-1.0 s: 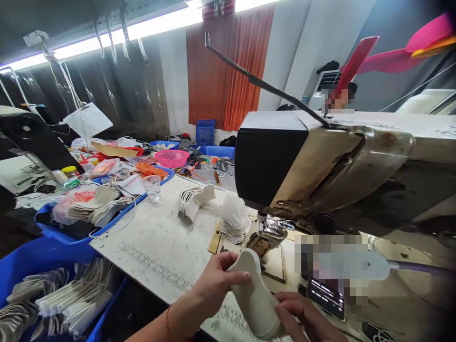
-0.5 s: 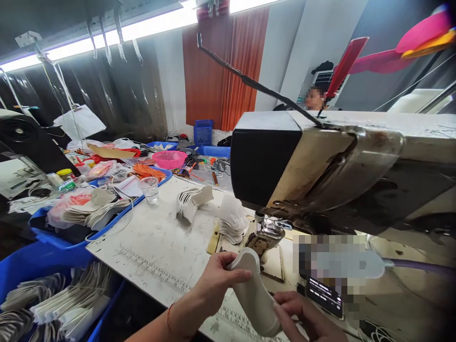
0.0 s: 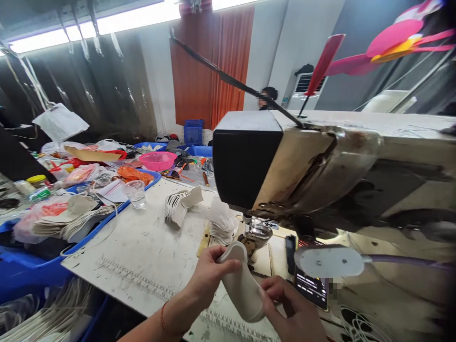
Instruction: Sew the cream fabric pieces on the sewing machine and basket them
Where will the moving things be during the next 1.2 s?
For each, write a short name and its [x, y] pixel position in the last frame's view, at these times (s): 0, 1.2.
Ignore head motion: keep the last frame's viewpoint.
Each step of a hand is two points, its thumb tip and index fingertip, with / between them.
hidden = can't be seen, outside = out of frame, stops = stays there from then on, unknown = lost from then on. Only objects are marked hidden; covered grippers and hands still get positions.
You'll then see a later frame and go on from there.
single cream fabric piece: [242, 282] [250, 249]
left hand: [242, 262]/[236, 260] [254, 224]/[254, 216]
right hand: [261, 283]/[270, 298] [262, 239]/[276, 242]

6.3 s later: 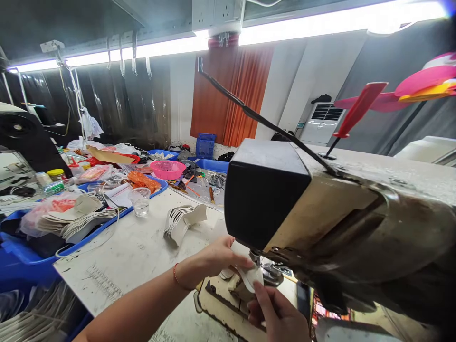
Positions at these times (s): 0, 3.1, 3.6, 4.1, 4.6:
thick stack of cream fabric pieces: [222, 233] [212, 247] [137, 241] [75, 256] [105, 243]
curved stack of cream fabric pieces: [184, 221] [184, 221] [184, 221] [181, 215] [173, 234]
left hand: [254, 266]/[250, 260] [217, 218]/[222, 234] [120, 220]/[151, 224] [24, 255]/[79, 239] [68, 236]/[114, 228]

